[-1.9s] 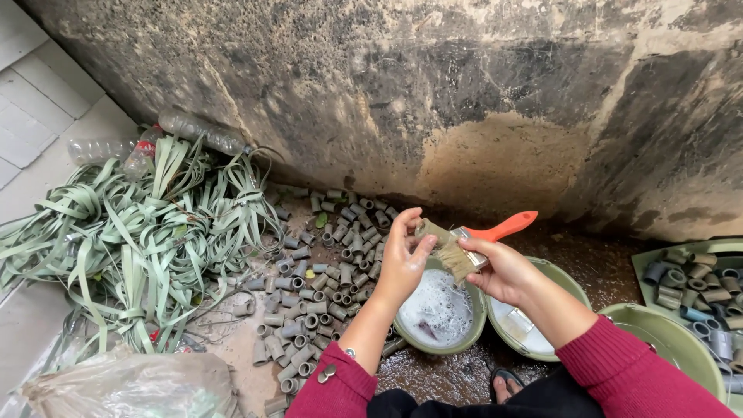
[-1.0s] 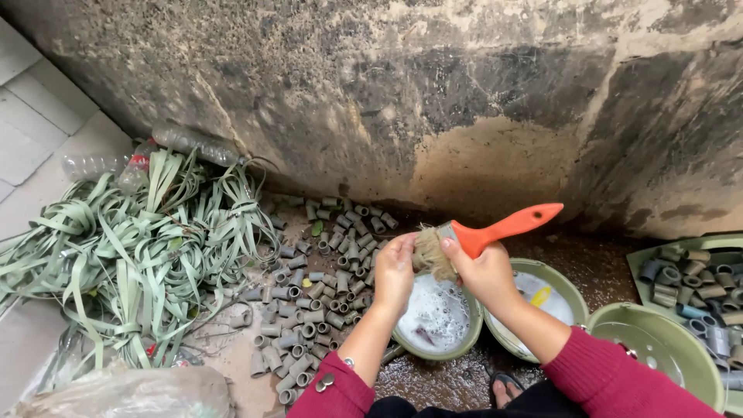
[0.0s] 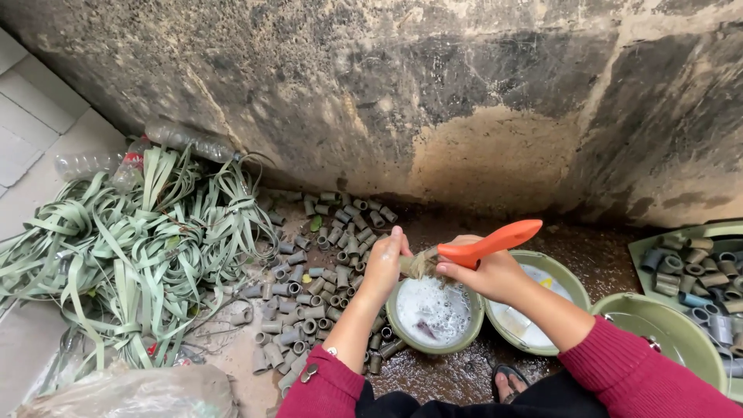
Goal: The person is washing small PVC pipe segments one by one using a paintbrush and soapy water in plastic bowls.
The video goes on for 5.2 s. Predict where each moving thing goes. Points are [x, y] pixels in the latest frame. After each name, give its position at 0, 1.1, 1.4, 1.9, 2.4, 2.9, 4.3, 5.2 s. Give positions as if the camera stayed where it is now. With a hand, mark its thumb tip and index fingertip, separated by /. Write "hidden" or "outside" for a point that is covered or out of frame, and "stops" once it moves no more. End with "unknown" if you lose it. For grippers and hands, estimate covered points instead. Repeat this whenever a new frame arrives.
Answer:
orange-handled paintbrush: [470, 252] [476, 292] [484, 254] [470, 282] [471, 255] [471, 235] [468, 262] [472, 223]
short gray PVC pipe segment: [407, 266] [420, 273] [423, 252] [416, 264] [416, 246] [417, 246] [404, 245] [440, 258]
left hand: [398, 227]/[410, 259] [415, 238]/[425, 269] [405, 226]/[419, 250] [408, 236]/[413, 257] [398, 230]/[407, 237] [407, 242]/[409, 241] [393, 235]/[407, 225] [444, 266]/[444, 243]
right hand: [438, 268]/[439, 259] [447, 279]/[442, 270] [440, 265]/[445, 254] [442, 262]/[429, 253] [429, 260]/[424, 237] [430, 247]/[434, 235] [432, 258]/[428, 235] [458, 229]/[464, 239]

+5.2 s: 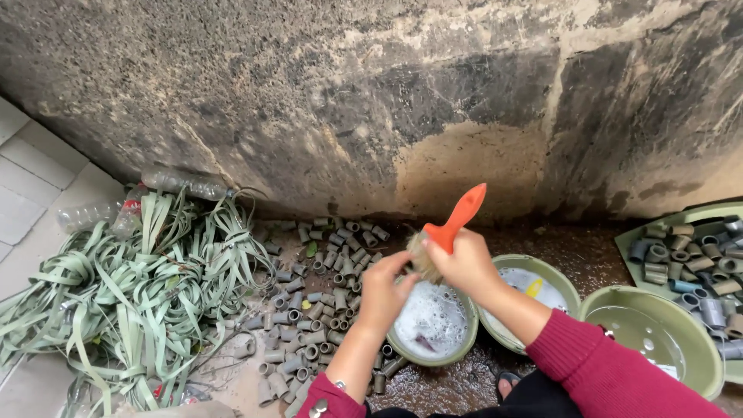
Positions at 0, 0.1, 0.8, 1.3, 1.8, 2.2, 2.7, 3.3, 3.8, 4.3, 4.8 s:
orange-handled paintbrush: [445, 233] [469, 216] [444, 260] [465, 245] [447, 259] [453, 260] [447, 240] [450, 238] [446, 254] [465, 235] [464, 228]
short gray PVC pipe segment: [418, 269] [456, 278] [404, 258] [381, 247] [406, 267] [414, 268] [417, 269] [423, 268] [405, 262] [417, 269] [425, 274]
left hand: [422, 277]/[419, 255] [449, 289]/[453, 267] [408, 261]/[407, 256] [368, 253]/[378, 238] [409, 260]/[419, 267] [384, 256]/[402, 250] [393, 251]/[417, 253] [439, 271]/[427, 251] [417, 277]/[399, 250] [415, 277]/[399, 239] [422, 278]/[411, 245]
right hand: [431, 240]/[439, 249] [446, 228]/[452, 236] [413, 258]/[413, 246] [442, 246]/[439, 228] [416, 263]/[417, 257] [432, 254]/[424, 236] [424, 247]/[430, 235] [428, 246]/[436, 241] [424, 267]/[433, 267] [439, 240]/[443, 240] [439, 231]/[446, 234]

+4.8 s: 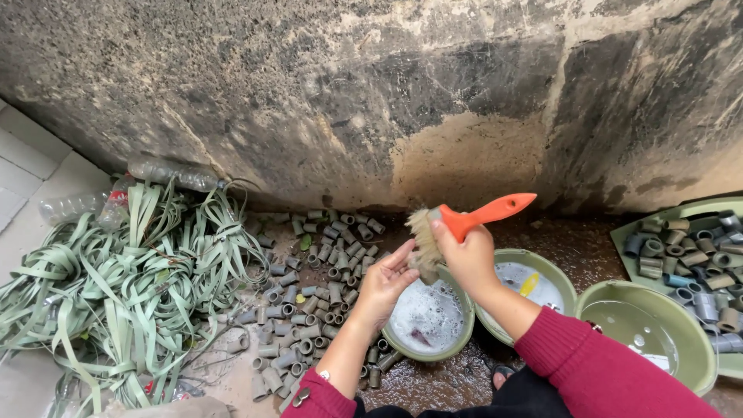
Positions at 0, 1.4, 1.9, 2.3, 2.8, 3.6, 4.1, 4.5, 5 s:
orange-handled paintbrush: [464, 222] [502, 227] [482, 230] [487, 231] [486, 228] [474, 238] [456, 242] [459, 231] [422, 251]
short gray PVC pipe segment: [425, 269] hidden hidden hidden hidden hidden hidden [404, 244] [393, 257]
left hand: [422, 274]/[411, 240] [435, 315]/[426, 305] [453, 330]/[450, 336] [445, 329]/[435, 319] [425, 326]/[423, 310] [451, 310]/[433, 296] [414, 276]/[395, 275] [396, 235]/[396, 240] [397, 255]/[398, 251]
right hand: [439, 225]/[446, 229] [471, 227]/[478, 233] [454, 238]/[460, 249] [459, 236]/[461, 243] [454, 234]/[459, 239] [444, 245]/[450, 248] [432, 252]/[437, 246] [433, 235]/[433, 212] [403, 264]/[402, 239]

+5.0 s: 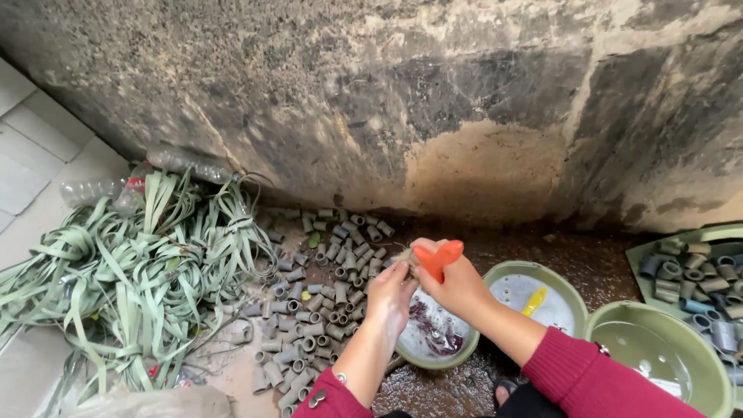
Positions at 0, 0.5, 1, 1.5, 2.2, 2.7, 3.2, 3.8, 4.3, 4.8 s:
orange-handled paintbrush: [433, 259] [447, 246] [446, 254] [444, 263] [447, 264] [444, 277] [459, 270] [442, 278] [461, 261] [457, 297]
short gray PVC pipe segment: [403, 262] [417, 259] [384, 250] [382, 250] [396, 252] [397, 272] [403, 259] [398, 260] [394, 261] [395, 281]
left hand: [407, 261]/[408, 257] [425, 267]/[418, 250] [385, 253]/[385, 241] [377, 256]/[375, 243] [391, 258]/[399, 252] [390, 264]/[402, 255] [406, 266]/[409, 252] [401, 266]/[407, 268] [380, 261]/[393, 249] [387, 261]/[397, 273]
right hand: [414, 271]/[414, 246] [426, 246]/[425, 221] [424, 257]/[420, 231] [414, 260]/[412, 232] [435, 262]/[426, 246] [420, 276]/[408, 256] [429, 264]/[423, 239] [420, 272]/[410, 251] [449, 259]/[435, 241] [432, 287]/[417, 274]

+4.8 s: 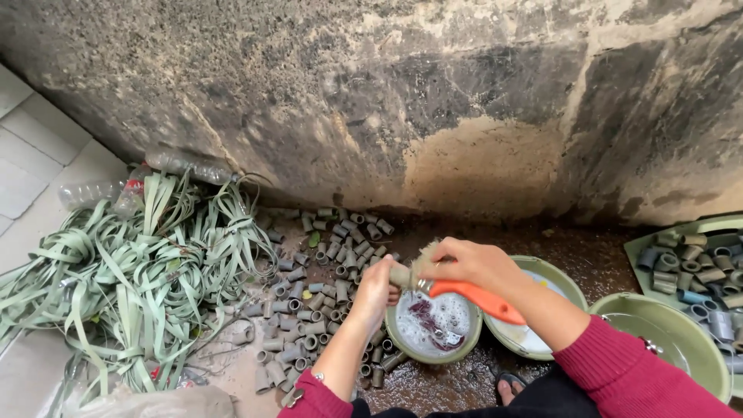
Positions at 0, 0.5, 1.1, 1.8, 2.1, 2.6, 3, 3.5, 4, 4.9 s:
orange-handled paintbrush: [462, 288] [467, 247] [451, 297] [450, 308] [438, 308] [450, 257] [437, 273] [442, 266] [425, 268] [473, 232]
short gray PVC pipe segment: [399, 275] [408, 255] [396, 274] [392, 282] [399, 276] [407, 266] [389, 265] [394, 264] [377, 256] [415, 270]
left hand: [391, 256]/[400, 267] [390, 249]/[409, 247] [380, 246]/[406, 269] [383, 245]/[385, 280] [384, 252]/[395, 282] [396, 252]/[424, 270] [374, 256]/[397, 264] [388, 247]/[406, 261] [357, 240]/[377, 263] [421, 271]/[412, 254]
right hand: [436, 279]/[421, 266] [434, 259]/[438, 265] [419, 292]/[411, 278] [431, 295]/[419, 278] [438, 293]/[424, 272] [421, 265]/[436, 262] [416, 288]/[421, 285] [420, 273]/[424, 273] [417, 281]/[418, 275] [440, 237]/[438, 263]

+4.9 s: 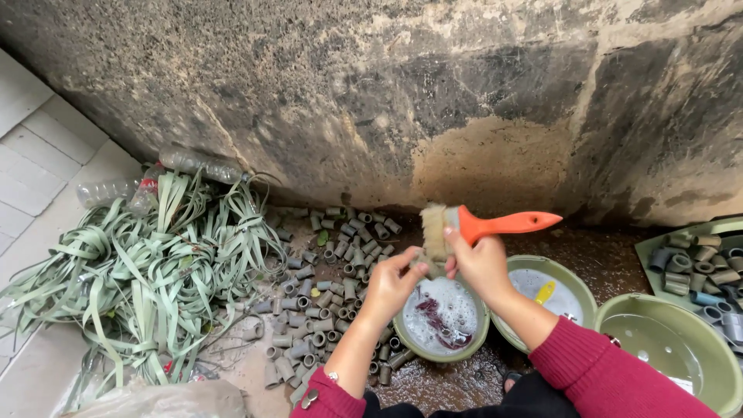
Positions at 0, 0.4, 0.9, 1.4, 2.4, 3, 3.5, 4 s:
orange-handled paintbrush: [482, 228] [459, 254] [461, 295] [454, 312] [476, 248] [477, 258] [495, 241] [503, 236]
short gray PVC pipe segment: [424, 265] [385, 247] [399, 256] [402, 254] [421, 258] [414, 265] [433, 253] [432, 249]
left hand: [430, 266]/[421, 250] [372, 241]/[381, 234] [389, 242]/[404, 245] [390, 241]/[406, 243] [415, 251]/[421, 253] [413, 244]/[431, 248] [437, 265]/[424, 242] [423, 257]/[431, 252]
right hand: [449, 232]/[447, 258] [438, 269]/[435, 256] [435, 274]/[426, 261] [430, 293]/[420, 284] [435, 249]/[444, 252] [443, 264]/[443, 258] [457, 232]/[455, 242] [466, 228]/[469, 246]

